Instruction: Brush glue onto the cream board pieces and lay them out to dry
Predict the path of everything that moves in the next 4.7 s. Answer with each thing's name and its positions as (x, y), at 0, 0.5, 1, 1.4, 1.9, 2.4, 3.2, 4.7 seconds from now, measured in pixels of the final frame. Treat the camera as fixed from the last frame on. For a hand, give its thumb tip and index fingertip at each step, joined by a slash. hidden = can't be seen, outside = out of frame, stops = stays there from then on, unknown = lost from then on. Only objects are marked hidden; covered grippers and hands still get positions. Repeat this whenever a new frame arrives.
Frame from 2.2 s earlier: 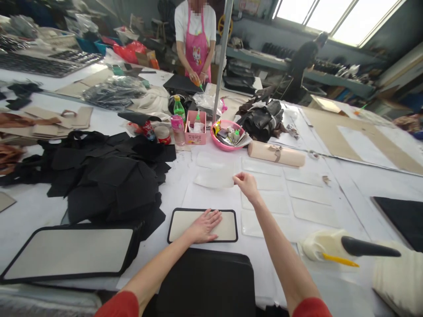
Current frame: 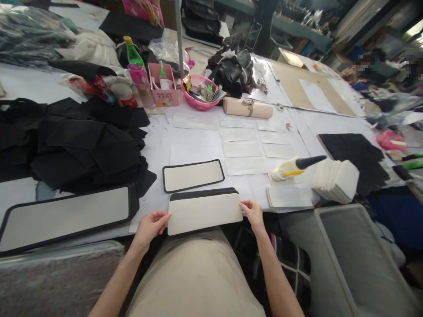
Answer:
left hand: (172, 214)/(167, 219) (175, 209)/(169, 214) (176, 209)/(170, 213) (175, 208)/(171, 213) (173, 207)/(170, 212) (174, 207)/(170, 212) (174, 208)/(169, 214) (195, 212)/(192, 193)
right hand: (239, 202)/(240, 204) (240, 202)/(239, 204) (240, 201)/(239, 203) (239, 201)/(239, 203) (239, 201)/(239, 202) (239, 201)/(238, 203) (240, 199)/(241, 203) (227, 198)/(231, 185)

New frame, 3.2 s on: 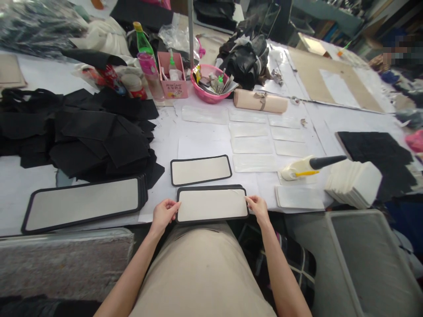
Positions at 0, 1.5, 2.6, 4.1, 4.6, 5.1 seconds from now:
cream board piece: (212, 204) (215, 205) (215, 201) (201, 170) stops
cream board piece: (205, 115) (205, 115) (205, 115) (206, 113) (207, 114) (221, 101)
black rounded panel: (212, 205) (212, 205) (215, 202) (201, 170) stops
left hand: (181, 202)/(176, 207) (202, 207)/(199, 188) (185, 204)/(183, 202) unknown
right hand: (247, 197)/(248, 201) (234, 195)/(238, 182) (249, 201)/(250, 195) (231, 119)/(231, 120) (229, 117)/(229, 117) (237, 105)/(237, 112)

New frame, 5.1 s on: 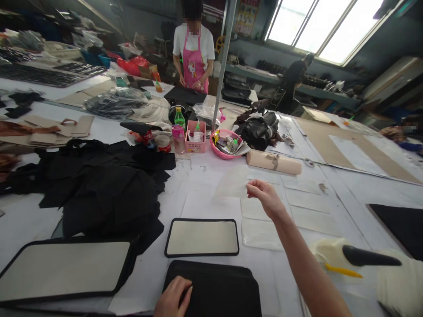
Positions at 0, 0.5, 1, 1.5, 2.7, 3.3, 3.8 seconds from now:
cream board piece: (231, 185) hidden outside outside outside outside outside
left hand: (191, 288)/(192, 288) (206, 281)/(204, 269) (192, 289)/(191, 281) (165, 310)/(162, 307) (168, 307)/(162, 309) (169, 305)/(162, 307) (169, 302)/(163, 306)
right hand: (247, 185)/(247, 189) (310, 310)/(311, 313) outside outside (262, 307)/(260, 308) (259, 302)/(257, 302) (258, 300)/(257, 301)

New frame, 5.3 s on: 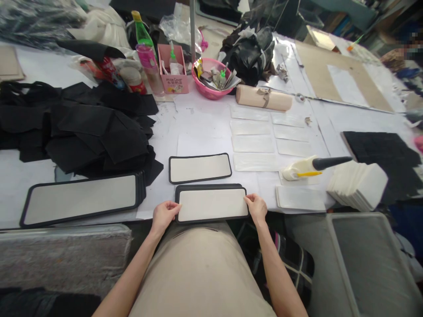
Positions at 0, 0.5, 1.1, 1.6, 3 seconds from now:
left hand: (181, 205)/(178, 208) (182, 205)/(178, 208) (196, 204)/(199, 189) (197, 206)/(198, 189) (181, 208)/(177, 197)
right hand: (246, 198)/(246, 199) (247, 197)/(247, 199) (197, 201)/(196, 188) (227, 197)/(234, 182) (243, 201)/(248, 194)

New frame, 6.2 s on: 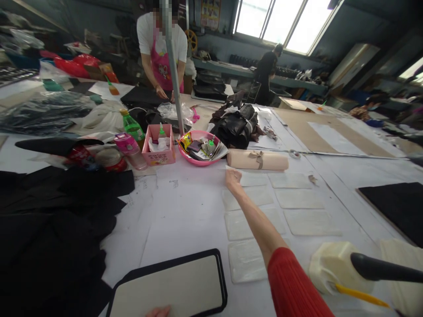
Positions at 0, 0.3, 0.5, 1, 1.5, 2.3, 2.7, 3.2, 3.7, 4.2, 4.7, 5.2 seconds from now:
cream board piece: (249, 179) (260, 176) (327, 272) hidden hidden hidden hidden outside outside outside outside outside
right hand: (229, 174)/(228, 174) (266, 172)/(268, 174) (308, 212)/(316, 217) unknown

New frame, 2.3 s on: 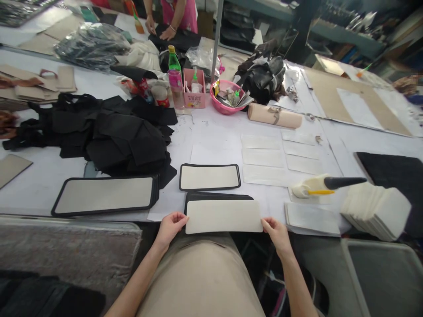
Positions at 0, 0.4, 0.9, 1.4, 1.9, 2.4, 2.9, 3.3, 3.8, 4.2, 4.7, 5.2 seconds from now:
right hand: (262, 219)/(262, 224) (259, 219)/(258, 223) (257, 218)/(255, 221) (258, 218)/(256, 220) (256, 217)/(255, 220) (256, 217)/(255, 220) (256, 218)/(255, 220) (257, 218)/(255, 219) (255, 217)/(254, 220) stops

